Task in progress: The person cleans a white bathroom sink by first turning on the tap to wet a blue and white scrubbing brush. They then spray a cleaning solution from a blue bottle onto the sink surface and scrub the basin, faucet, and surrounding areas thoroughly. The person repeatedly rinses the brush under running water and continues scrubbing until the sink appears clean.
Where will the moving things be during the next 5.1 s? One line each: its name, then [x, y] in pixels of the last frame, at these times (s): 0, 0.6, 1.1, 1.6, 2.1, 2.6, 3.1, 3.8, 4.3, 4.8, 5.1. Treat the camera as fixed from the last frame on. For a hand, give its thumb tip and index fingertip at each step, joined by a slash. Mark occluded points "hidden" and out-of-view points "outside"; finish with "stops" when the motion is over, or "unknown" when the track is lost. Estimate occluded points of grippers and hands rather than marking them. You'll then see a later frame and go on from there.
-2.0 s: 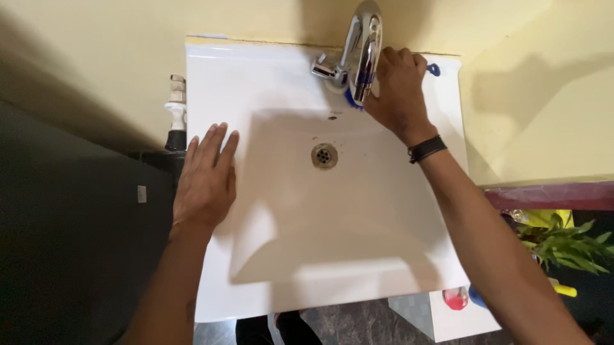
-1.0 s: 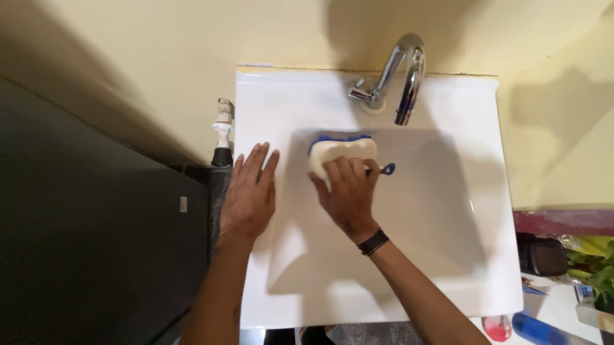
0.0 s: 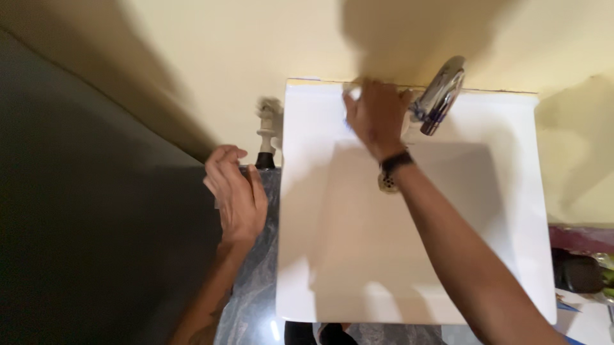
blue and white scrubbing brush: [372, 110] [339, 120] [328, 128] [291, 274] [280, 220] [326, 293] [435, 303] [302, 265] [319, 244] [350, 131] [345, 178]
left hand: [252, 167]/[245, 151] [246, 124]/[242, 101] [266, 102]/[278, 68] [261, 102]/[277, 73] [260, 120]/[275, 92] [272, 165]/[285, 139] [255, 188]/[269, 165] [243, 213]/[252, 198] [295, 205]/[299, 170] [292, 200]/[292, 161] [293, 198]/[294, 158]
right hand: [339, 103]/[346, 99] [304, 111]/[316, 105] [289, 147]/[300, 134] [263, 306]/[269, 286] [250, 242]/[256, 229] [291, 311]/[294, 298] [393, 298]/[408, 302] [295, 235]/[324, 211] [321, 210]/[330, 195] [363, 100]/[366, 90] [329, 158]/[332, 147]

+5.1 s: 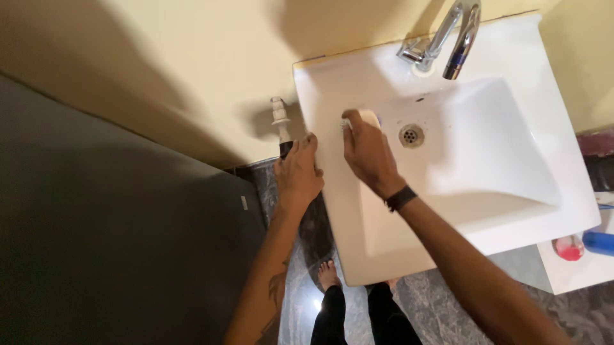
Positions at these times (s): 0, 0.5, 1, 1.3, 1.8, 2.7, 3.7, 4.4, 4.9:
blue and white scrubbing brush: [366, 137] [374, 119] [372, 173] [369, 173] [371, 147] [454, 168] [379, 198] [477, 193] [394, 209]
left hand: [317, 172]/[309, 134] [313, 169]/[306, 130] [325, 178]/[304, 130] [330, 179]/[301, 131] [330, 181]/[300, 131] [327, 182]/[295, 128] [326, 182]/[292, 128] [326, 180]/[293, 124] [329, 180]/[297, 124]
right hand: [345, 122]/[345, 111] [385, 96]/[383, 86] [394, 147]/[385, 142] [392, 147]/[387, 141] [392, 126]/[390, 123] [442, 146]/[449, 137] [404, 167]/[403, 164] [461, 164]/[462, 156] [383, 184]/[384, 176]

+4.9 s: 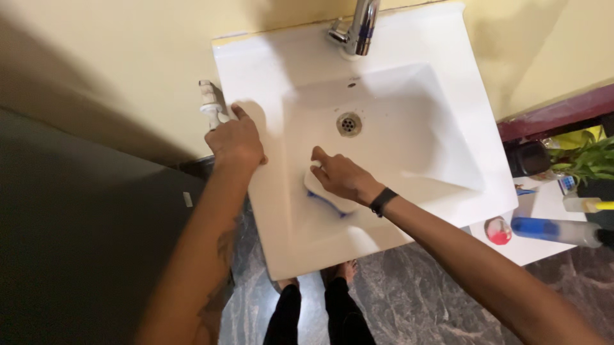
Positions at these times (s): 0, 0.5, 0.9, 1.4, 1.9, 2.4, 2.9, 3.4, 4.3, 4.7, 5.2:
blue and white scrubbing brush: [329, 190] [414, 176] [326, 183] [415, 127] [328, 151] [354, 120] [412, 142] [328, 187] [316, 200] [326, 158] [327, 153]
left hand: [262, 161]/[228, 104] [260, 151]/[231, 98] [255, 136]/[231, 97] [268, 155]/[234, 97] [262, 154]/[230, 99] [266, 155]/[231, 98] stops
right hand: [317, 166]/[321, 158] [390, 158]/[393, 144] [332, 150]/[336, 143] [392, 116]/[396, 109] [327, 128]/[332, 116] [350, 99]/[357, 85] [379, 140]/[385, 129] [331, 152]/[335, 151] [329, 169]/[335, 167] [335, 130]/[345, 120] [333, 128]/[344, 120]

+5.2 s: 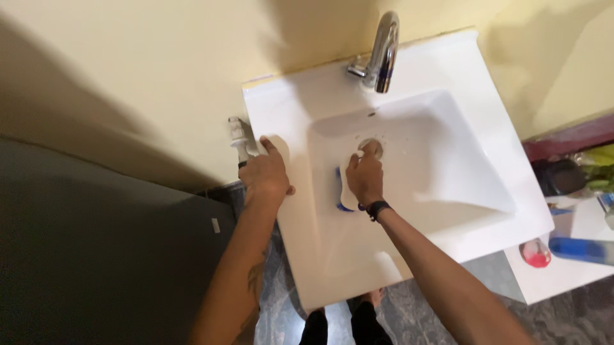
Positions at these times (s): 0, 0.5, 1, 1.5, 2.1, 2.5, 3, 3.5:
blue and white scrubbing brush: [350, 185] [344, 205] [344, 223] [349, 184] [344, 193] [421, 185] [376, 175] [370, 158]
left hand: [294, 193]/[259, 139] [293, 192]/[258, 137] [294, 193]/[258, 138] [291, 190]/[256, 134] [281, 197]/[248, 139] [280, 200]/[249, 140] stops
right hand: [355, 161]/[364, 152] [346, 174]/[355, 165] [351, 188]/[358, 184] [337, 161]/[348, 146] [343, 169]/[350, 156] [391, 185]/[389, 174] [364, 156]/[369, 141] [355, 152]/[352, 137]

